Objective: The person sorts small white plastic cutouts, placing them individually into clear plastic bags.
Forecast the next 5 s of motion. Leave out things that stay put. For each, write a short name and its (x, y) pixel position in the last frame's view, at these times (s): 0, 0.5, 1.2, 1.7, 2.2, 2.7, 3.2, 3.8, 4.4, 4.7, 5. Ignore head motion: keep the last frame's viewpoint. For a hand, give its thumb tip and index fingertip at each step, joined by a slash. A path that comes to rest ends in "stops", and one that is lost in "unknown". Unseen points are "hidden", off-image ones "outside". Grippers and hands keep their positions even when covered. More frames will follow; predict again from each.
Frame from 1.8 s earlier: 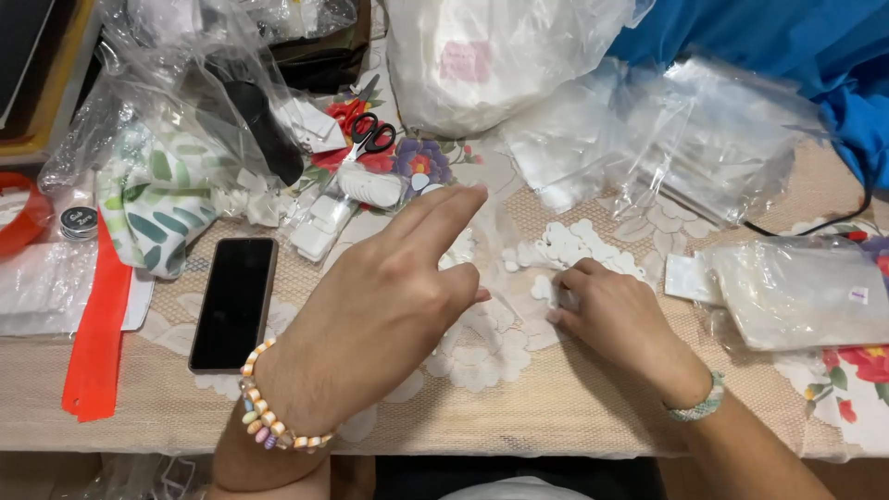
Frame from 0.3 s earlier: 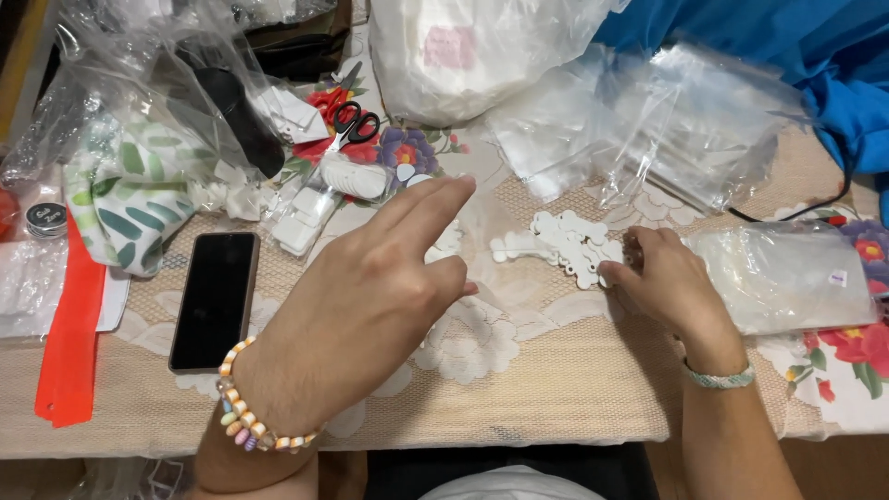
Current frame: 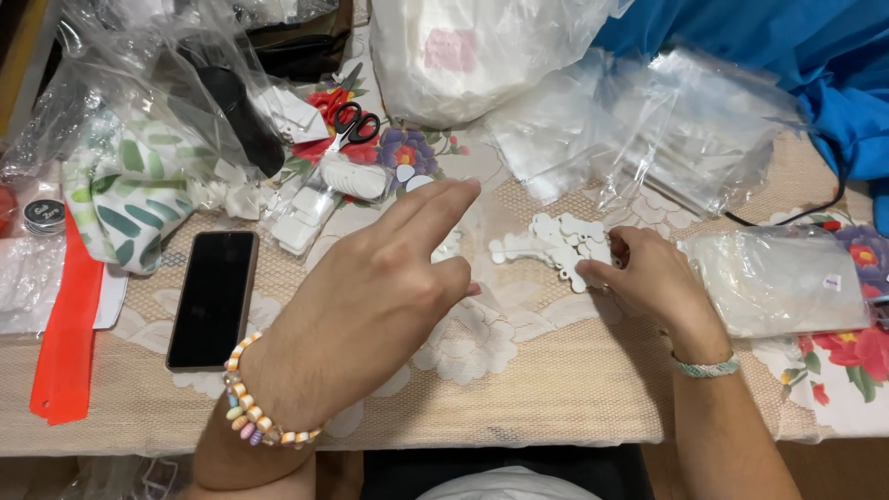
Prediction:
bunch of white bone-shaped cutouts: (597, 254) (611, 247) (621, 256) (645, 246) (595, 223) (526, 230) (467, 236) hidden hidden hidden hidden
bunch of white bone-shaped cutouts: hidden hidden hidden hidden hidden hidden hidden (566, 268) (558, 253) (572, 231) (604, 238)
left hand: (473, 290)/(418, 299) (470, 289)/(415, 299) (470, 288)/(411, 298) (471, 294)/(417, 301) (463, 286)/(426, 299) (470, 285)/(446, 279) (465, 287)/(424, 294) (465, 283)/(404, 301) (468, 288)/(411, 300) stops
right hand: (581, 266)/(620, 273) (622, 251)/(623, 269) (589, 283)/(611, 289) (607, 247)/(608, 228) (580, 233)/(576, 200) (480, 266)/(473, 218) (481, 249)/(482, 237) (596, 200)/(602, 179) (548, 280)/(570, 256) (573, 251)/(568, 241) (594, 236)/(615, 231)

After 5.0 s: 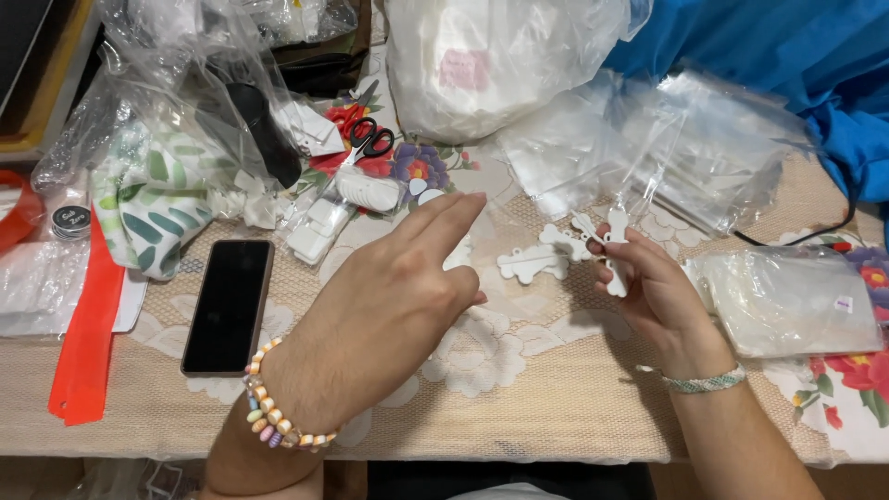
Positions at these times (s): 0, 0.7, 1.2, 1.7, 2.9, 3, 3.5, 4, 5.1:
bunch of white bone-shaped cutouts: (614, 254) (549, 230) hidden hidden hidden hidden hidden hidden hidden
bunch of white bone-shaped cutouts: (531, 264) (531, 264) (531, 264) (531, 264) (537, 243) (507, 253) hidden hidden hidden
bunch of white bone-shaped cutouts: hidden hidden hidden hidden hidden hidden hidden (567, 241) (512, 252)
left hand: (479, 299)/(427, 311) (472, 293)/(455, 306) (487, 303)/(454, 301) (474, 296)/(420, 311) (473, 295)/(425, 310) (469, 293)/(426, 305) (480, 307)/(437, 308) (473, 299)/(428, 313) (472, 300)/(440, 308)
right hand: (603, 251)/(625, 247) (515, 265)/(522, 268) (506, 252)/(505, 196) (527, 251)/(522, 211) (538, 263)/(534, 252) (515, 275)/(503, 263) (496, 269)/(504, 228) (554, 257)/(565, 230) (506, 280)/(495, 231)

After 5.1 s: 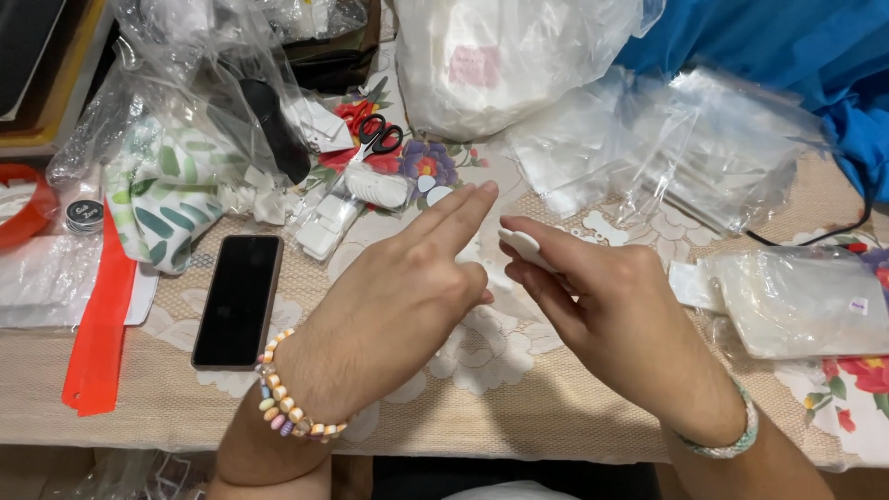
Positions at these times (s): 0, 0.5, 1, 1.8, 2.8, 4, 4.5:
clear plastic bag: (490, 264) (491, 260) (492, 255) (490, 257) (487, 261) (487, 260) (478, 240)
bunch of white bone-shaped cutouts: (597, 229) (597, 229) (584, 236) (553, 248) (504, 253) (541, 242) hidden
left hand: (482, 295)/(450, 303) (489, 299)/(433, 312) (488, 291)/(433, 308) (480, 293)/(438, 303) (479, 292)/(440, 302) (483, 299)/(444, 307) (490, 216)/(461, 202)
right hand: (517, 275)/(507, 226) (637, 208)/(653, 161) (600, 239)/(613, 228) (556, 274)/(564, 250) (504, 271)/(508, 241) (555, 251)/(562, 239) (504, 305)/(508, 160)

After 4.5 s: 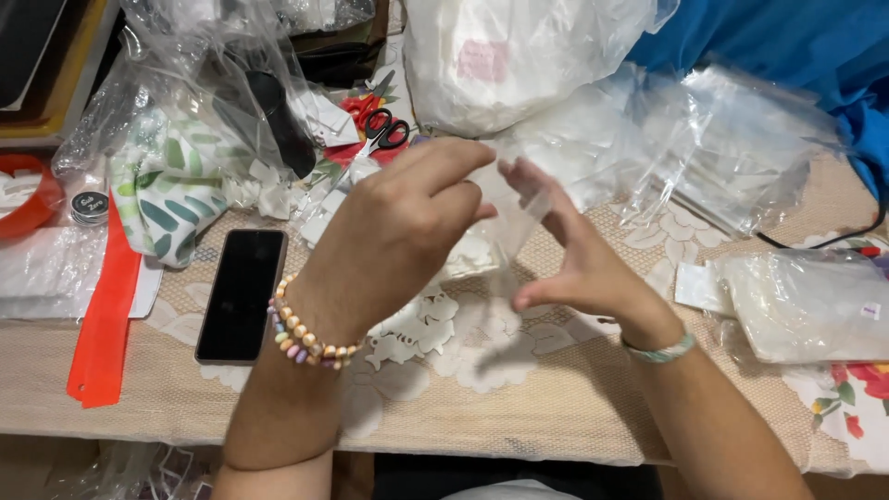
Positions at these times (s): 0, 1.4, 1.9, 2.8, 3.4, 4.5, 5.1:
clear plastic bag: (486, 239) (568, 198) (555, 209) (540, 244) (531, 244) (547, 239) (537, 242)
left hand: (498, 215)/(469, 200) (401, 189)/outside (532, 259)/(536, 176) (532, 223)/(537, 212) (510, 203)/(509, 203) (512, 214)/(512, 209) (493, 229)/(491, 233)
right hand: (511, 305)/(517, 157) (643, 101)/(640, 108) (654, 85)/(634, 89) (593, 200)/(573, 192) (555, 218)/(552, 214) (611, 224)/(605, 219) (581, 231)/(582, 225)

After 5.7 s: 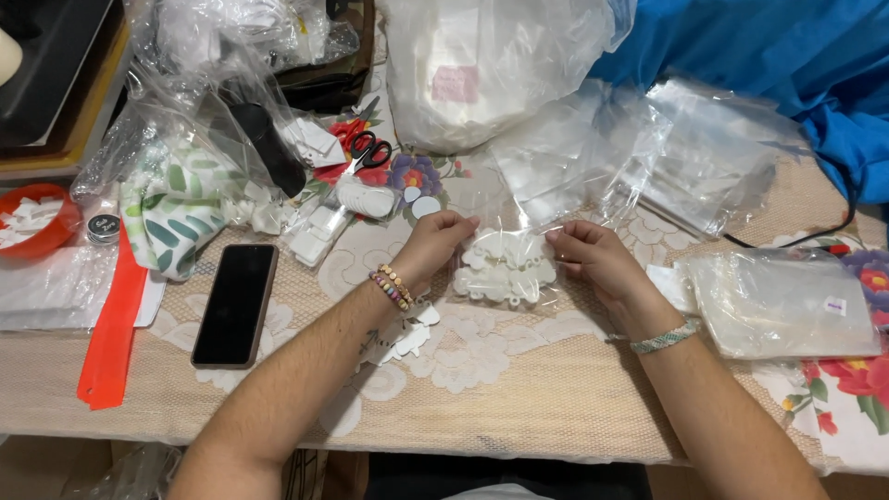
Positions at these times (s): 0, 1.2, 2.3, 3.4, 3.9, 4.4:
clear plastic bag: (506, 260) (499, 286) (492, 302) (447, 165) (437, 177) (437, 177)
pile of white fish-shaped cutouts: (403, 335) (403, 335) (403, 335) (403, 335) (403, 335) (407, 308)
left hand: (472, 228)/(473, 238) (460, 241)/(451, 230) (475, 344)/(452, 291) (432, 186)/(419, 142) (418, 378)/(380, 279) (426, 345)/(389, 270)
right hand: (543, 242)/(546, 244) (538, 288)/(545, 262) (527, 295)/(533, 285) (470, 183)/(483, 168) (594, 232)/(617, 185) (696, 168)/(694, 158)

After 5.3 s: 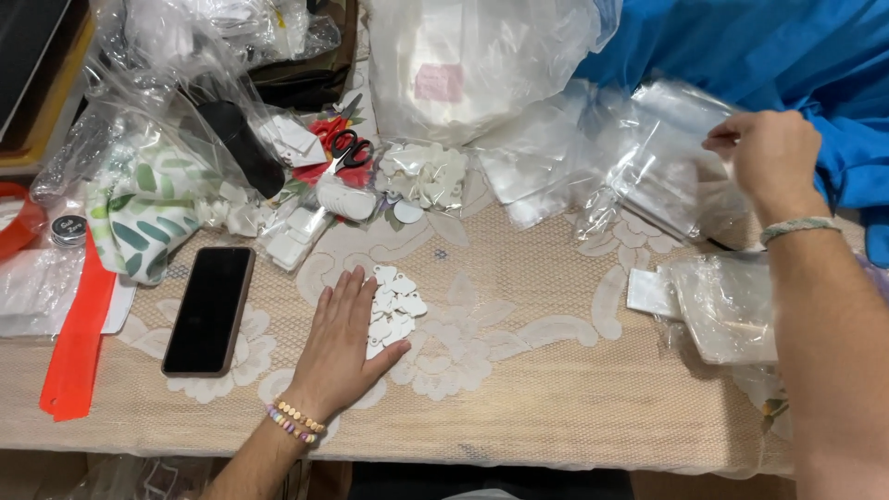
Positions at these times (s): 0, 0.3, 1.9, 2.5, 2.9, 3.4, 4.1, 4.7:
clear plastic bag: (681, 146) (715, 128) hidden (473, 314) (455, 335) (455, 339) (515, 214) (510, 208)
pile of white fish-shaped cutouts: (390, 310) (393, 308) (454, 282) (470, 306) stops
left hand: (408, 343)/(373, 277) (408, 342)/(374, 277) (489, 331)/(449, 234) (429, 242)/(449, 218) (467, 255)/(460, 221) (467, 273)/(471, 269) (443, 270)/(442, 248) (435, 249)/(432, 228)
right hand: (705, 138)/(711, 135) (761, 98)/(757, 100) unknown

